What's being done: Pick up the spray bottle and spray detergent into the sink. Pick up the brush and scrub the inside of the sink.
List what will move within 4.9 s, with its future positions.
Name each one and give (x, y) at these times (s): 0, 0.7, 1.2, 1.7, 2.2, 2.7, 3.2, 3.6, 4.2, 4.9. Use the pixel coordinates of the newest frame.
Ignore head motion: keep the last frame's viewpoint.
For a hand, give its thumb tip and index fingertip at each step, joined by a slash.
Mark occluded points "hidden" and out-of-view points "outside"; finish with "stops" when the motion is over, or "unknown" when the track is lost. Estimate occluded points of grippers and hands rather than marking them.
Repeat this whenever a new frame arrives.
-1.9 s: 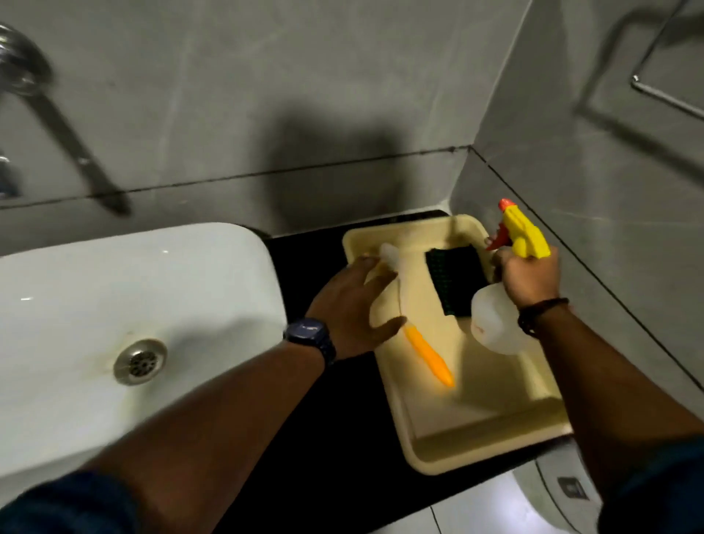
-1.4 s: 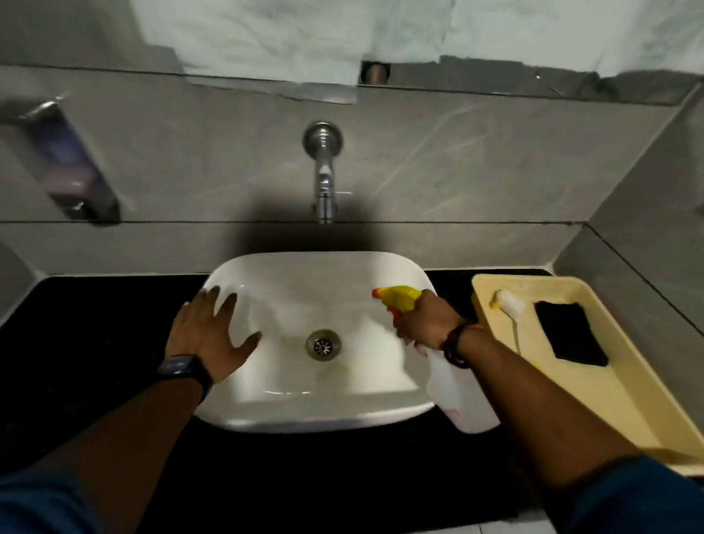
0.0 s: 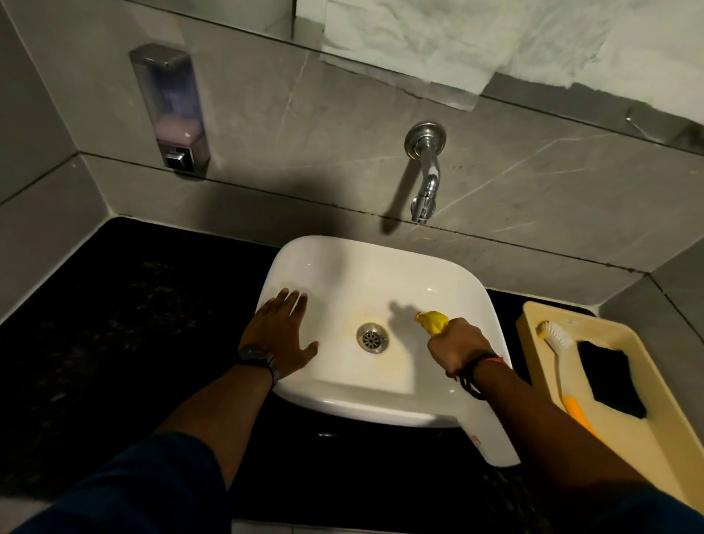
translucent spray bottle with yellow and red trigger: (471, 396) (627, 386) (669, 438) (662, 437) stops
white scrub brush with orange handle: (563, 385) (563, 385) (563, 385) (563, 385) (597, 387) (437, 333) (436, 331) (404, 332) (434, 376) (454, 342)
left hand: (319, 338)/(304, 289) (503, 345)/(491, 327) (582, 392)/(568, 347) (573, 397)/(562, 352) (565, 351)/(558, 311) (318, 303)/(288, 264) (307, 323)/(278, 278) (304, 323)/(283, 280) (301, 325)/(285, 278) (299, 325)/(291, 281)
right hand: (435, 343)/(436, 345) (649, 335)/(641, 326) outside (658, 425)/(663, 441) (595, 398)/(601, 405) (437, 335)/(452, 354) (431, 329)/(453, 341) (405, 329)/(427, 341) (432, 368)/(462, 387) (453, 340)/(468, 363)

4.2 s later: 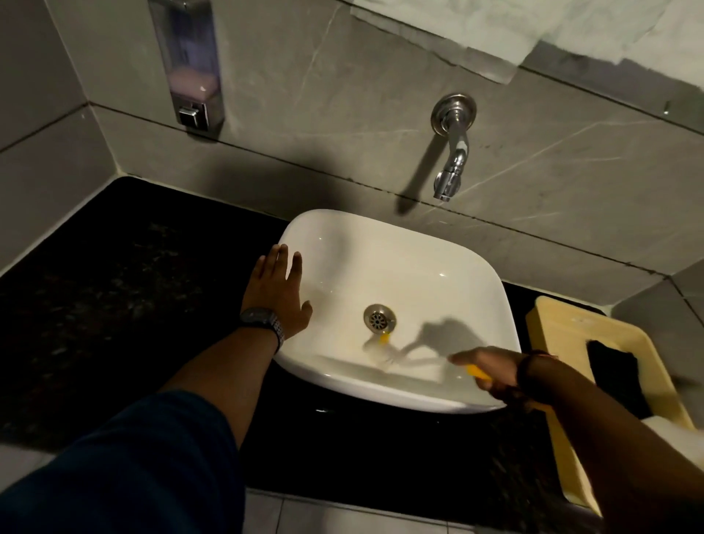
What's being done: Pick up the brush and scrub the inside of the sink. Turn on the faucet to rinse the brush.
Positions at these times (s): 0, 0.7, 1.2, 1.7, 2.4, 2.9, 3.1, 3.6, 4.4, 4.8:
white scrub brush with orange handle: (442, 360) (464, 328) (414, 309) (443, 362) (405, 356) (456, 350) (469, 302) (490, 284) (485, 268) (479, 274)
left hand: (309, 298)/(296, 249) (307, 298)/(301, 252) (306, 298)/(301, 253) (307, 299)/(302, 254) (302, 292)/(299, 256) (347, 244)/(335, 237) (446, 173)/(447, 192) (447, 170)/(462, 180) (472, 173)/(458, 173) (471, 173)/(456, 174)
right hand: (441, 351)/(471, 373) (464, 326)/(477, 351) (399, 309)/(409, 326) (447, 355)/(475, 377) (399, 348)/(422, 372) (465, 343)/(498, 368) (467, 304)/(504, 339) (495, 280)/(522, 322) (499, 268)/(517, 308) (492, 272)/(519, 312)

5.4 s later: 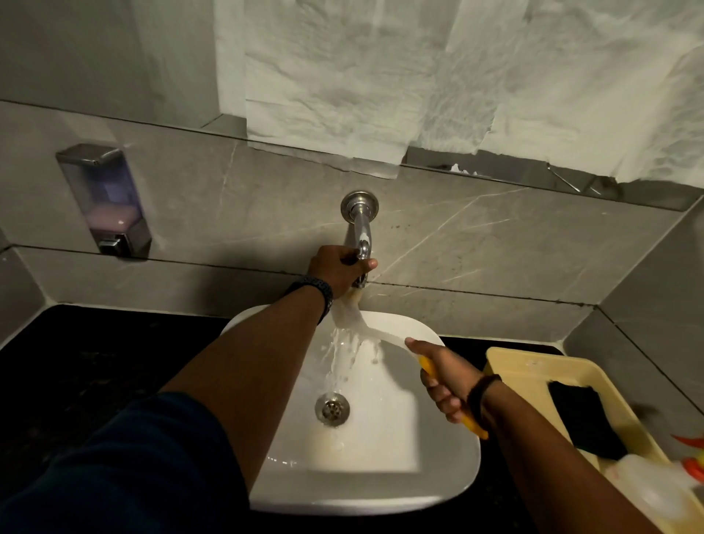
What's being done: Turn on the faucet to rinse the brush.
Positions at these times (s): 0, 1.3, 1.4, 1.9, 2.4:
white scrub brush with orange handle: (407, 346) (417, 363) (421, 352) (423, 358) (564, 404)
left hand: (377, 259)/(367, 261) (376, 269)/(367, 221) (375, 268)/(367, 221) (382, 272)/(374, 226) (495, 356)/(485, 334)
right hand: (407, 336)/(435, 376) (422, 363)/(455, 376) (424, 363)/(457, 375) (423, 359)/(455, 376) (565, 415)/(574, 436)

